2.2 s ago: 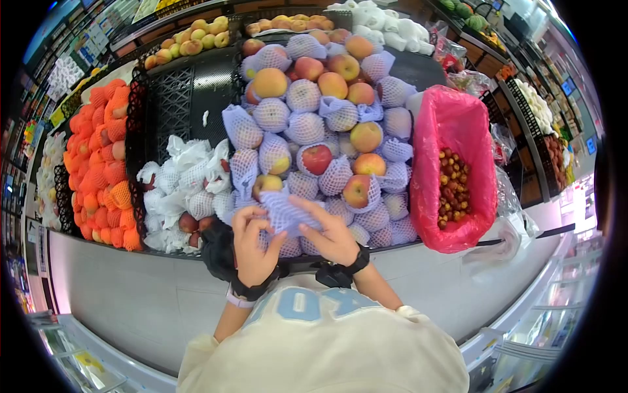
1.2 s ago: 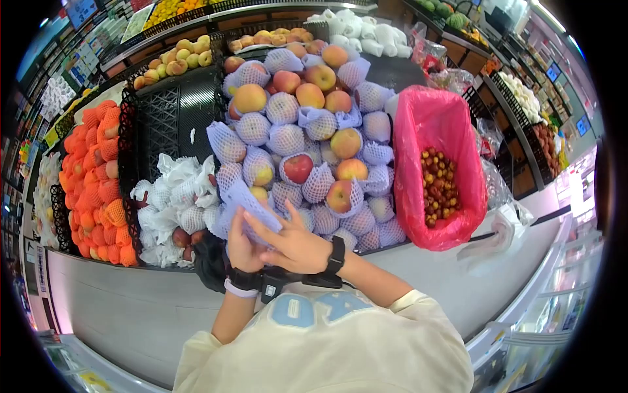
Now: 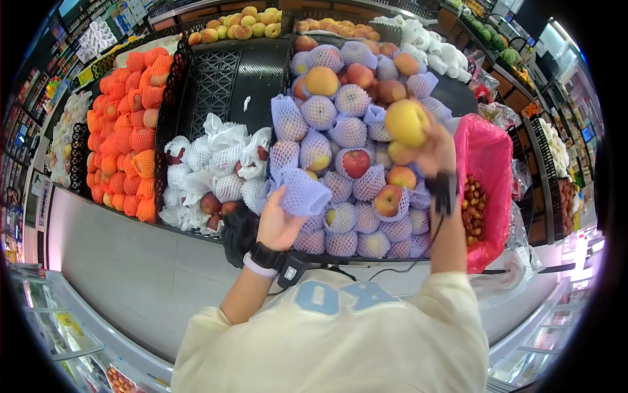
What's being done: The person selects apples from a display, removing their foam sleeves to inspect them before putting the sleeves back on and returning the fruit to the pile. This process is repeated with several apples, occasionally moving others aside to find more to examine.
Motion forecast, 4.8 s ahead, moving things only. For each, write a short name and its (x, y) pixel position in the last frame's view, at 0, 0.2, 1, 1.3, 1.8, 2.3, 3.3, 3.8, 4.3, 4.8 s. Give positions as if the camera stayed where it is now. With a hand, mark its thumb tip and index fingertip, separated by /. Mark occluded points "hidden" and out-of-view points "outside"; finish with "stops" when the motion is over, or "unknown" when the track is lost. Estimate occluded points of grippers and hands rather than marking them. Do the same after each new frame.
purple foam net sleeve: (302, 194) (313, 189) (340, 219) (338, 220) (338, 215) (347, 205) (341, 211) (341, 215) (352, 219) (344, 213)
yellow-red apple: (407, 123) (382, 208) (366, 245) (362, 239) (375, 241) (365, 237) (337, 247) (338, 247) (338, 247) (333, 232)
left hand: (283, 183)/(298, 175) (295, 179)/(309, 172) (340, 226)/(328, 198) (335, 229)/(323, 197) (323, 211)/(315, 208) (339, 218)/(335, 215) (337, 269)/(302, 235) (339, 268)/(304, 242) (345, 271)/(322, 213) (342, 253)/(307, 207)
right hand: (426, 119)/(408, 100) (405, 199)/(386, 176) (377, 246)/(359, 206) (367, 245)/(361, 203) (376, 251)/(382, 203) (368, 249)/(386, 216) (385, 234)/(400, 209) (372, 233)/(371, 230) (375, 245)/(375, 239) (366, 238)/(368, 235)

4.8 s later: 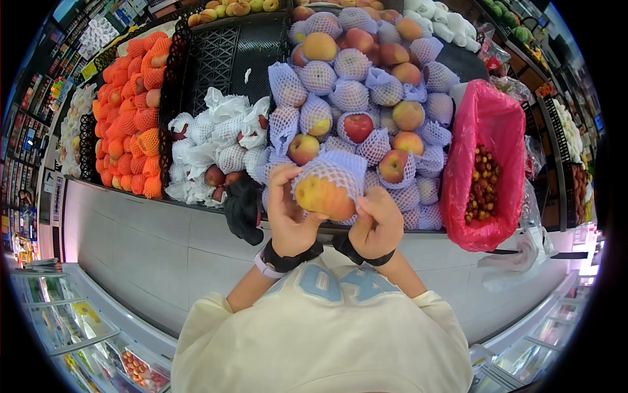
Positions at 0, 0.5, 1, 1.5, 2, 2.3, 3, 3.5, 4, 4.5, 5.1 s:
purple foam net sleeve: (336, 171) (342, 174) (347, 177) (342, 172) (316, 162) (317, 171) (311, 182) (309, 182) (305, 173) (284, 173) (254, 147)
yellow-red apple: (327, 194) (345, 199) (355, 195) (349, 185) (314, 184) (313, 193) (310, 197) (306, 191) (303, 179) (285, 173) (252, 155)
left hand: (334, 215)/(298, 167) (325, 197)/(312, 178) (328, 210)/(320, 207) (340, 211)/(328, 198) (290, 187)/(288, 147) (318, 222)/(299, 153) (323, 224)/(296, 163) (334, 211)/(289, 163) (316, 191)/(282, 154) (266, 180)/(279, 155) (240, 149)/(234, 126)
right hand: (361, 200)/(362, 195) (332, 227)/(374, 193) (340, 210)/(374, 173) (341, 198)/(366, 162) (328, 213)/(354, 179) (342, 199)/(352, 193) (332, 200)/(336, 171) (353, 192)/(349, 183) (331, 202)/(327, 186) (310, 212)/(320, 175) (285, 217)/(286, 164)

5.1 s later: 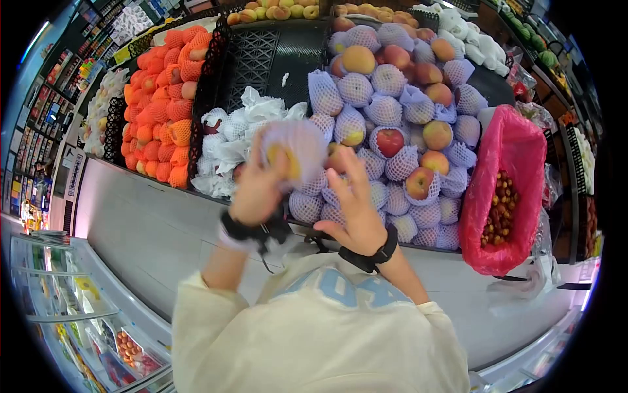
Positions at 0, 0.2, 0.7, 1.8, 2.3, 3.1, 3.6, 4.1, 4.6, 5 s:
purple foam net sleeve: (297, 149) (285, 81) (300, 89) stops
yellow-red apple: (289, 157) (279, 82) (298, 93) stops
orange-red apple in purple foam sleeve: (417, 106) (417, 106) (417, 106) (423, 110) (412, 211) (389, 193) (389, 185) (370, 158) (374, 143) (372, 137)
left hand: (281, 149)/(276, 127) (279, 74)/(279, 64) (301, 89)/(300, 76) (417, 121)/(425, 93) (403, 243)/(428, 188) (362, 195)/(362, 195) (363, 209)/(371, 202) (382, 183)/(357, 135) (378, 169)/(361, 122) (365, 154)/(354, 115)
right hand: (316, 220)/(326, 169) (353, 212)/(372, 172) (394, 218)/(410, 190) (424, 218)/(434, 200) (423, 246)/(432, 175) (378, 224)/(402, 167) (380, 204)/(406, 162) (371, 177)/(391, 128) (393, 146)/(386, 127) (381, 170)/(379, 150)

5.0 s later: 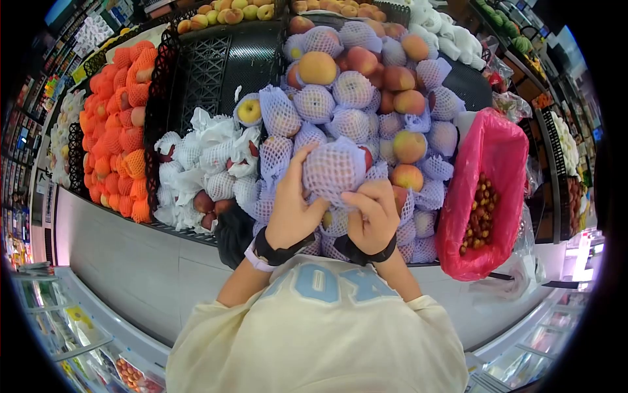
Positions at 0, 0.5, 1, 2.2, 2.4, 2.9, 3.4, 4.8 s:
orange-red apple in purple foam sleeve: (334, 171) (342, 183) (351, 183) (300, 198) (216, 93) (261, 78) hidden (257, 83)
yellow-orange apple: (282, 118) (282, 118) (282, 118) (282, 118) (282, 118) (282, 118) (282, 118) (297, 124)
left hand: (326, 192)/(312, 145) (297, 178)/(307, 159) (304, 199)/(318, 181) (312, 230)/(306, 166) (220, 92)/(214, 72) (271, 76)/(253, 70) (309, 27)/(308, 8) (300, 125)/(298, 110)
right hand: (346, 209)/(342, 193) (321, 219)/(370, 152) (329, 201)/(388, 156) (327, 205)/(333, 192) (354, 195)/(364, 166) (367, 200)/(377, 174) (371, 194)/(379, 172) (368, 194)/(373, 175)

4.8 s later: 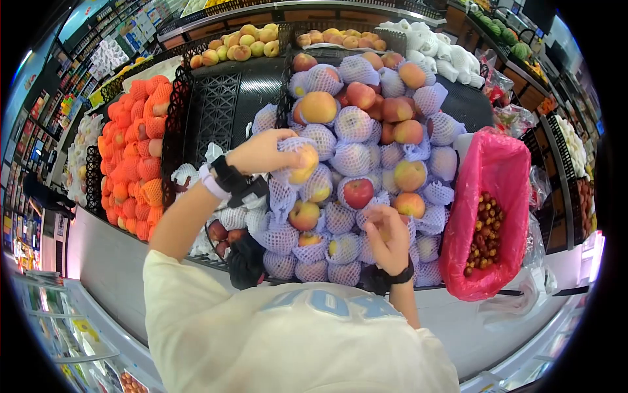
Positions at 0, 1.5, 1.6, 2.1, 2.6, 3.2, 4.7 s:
yellow-orange apple: (299, 161) (329, 209) (330, 210) (323, 204) (220, 127) (239, 133) (234, 143)
purple foam net sleeve: (289, 157) (330, 203) (330, 205) (322, 200) (221, 124) (241, 131) (233, 139)
red apple in purple foam sleeve: (395, 230) (395, 230) (395, 230) (395, 230) (395, 230) (395, 230) (353, 227)
left hand: (301, 163)/(301, 148) (339, 232)/(326, 192) (338, 232)/(318, 189) (318, 218)/(304, 181) (227, 135)/(212, 108) (239, 138)/(243, 120) (325, 252)/(339, 251)
right hand: (367, 223)/(370, 205) (346, 227)/(350, 186) (352, 223)/(354, 190) (321, 228)/(329, 194) (377, 223)/(397, 185) (419, 243)/(426, 230) (349, 247)/(367, 199)

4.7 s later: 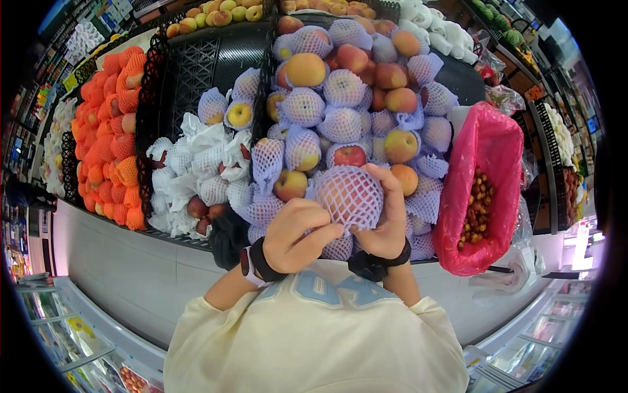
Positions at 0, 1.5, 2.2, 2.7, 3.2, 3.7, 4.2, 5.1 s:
yellow-orange apple: (213, 110) (213, 110) (216, 109) (213, 102) (301, 180) (337, 202) (392, 150) (372, 133)
purple foam net sleeve: (212, 105) (212, 105) (219, 106) (214, 97) (314, 161) (323, 190) (295, 186) (234, 221)
red apple in purple foam sleeve: (349, 197) (218, 71) (212, 108) stops
left hand: (322, 227)/(339, 226) (230, 62)/(214, 62) (221, 119)/(210, 96) (218, 111)/(211, 90) (290, 174)/(283, 156) (290, 177)/(289, 181) (263, 176)/(265, 176) (236, 210)/(231, 208)
right hand: (347, 221)/(367, 167) (355, 208)/(372, 169) (355, 213)/(371, 174) (356, 219)/(369, 182) (301, 216)/(313, 172) (316, 221)/(334, 173) (376, 162)/(401, 127) (310, 85)/(289, 56)

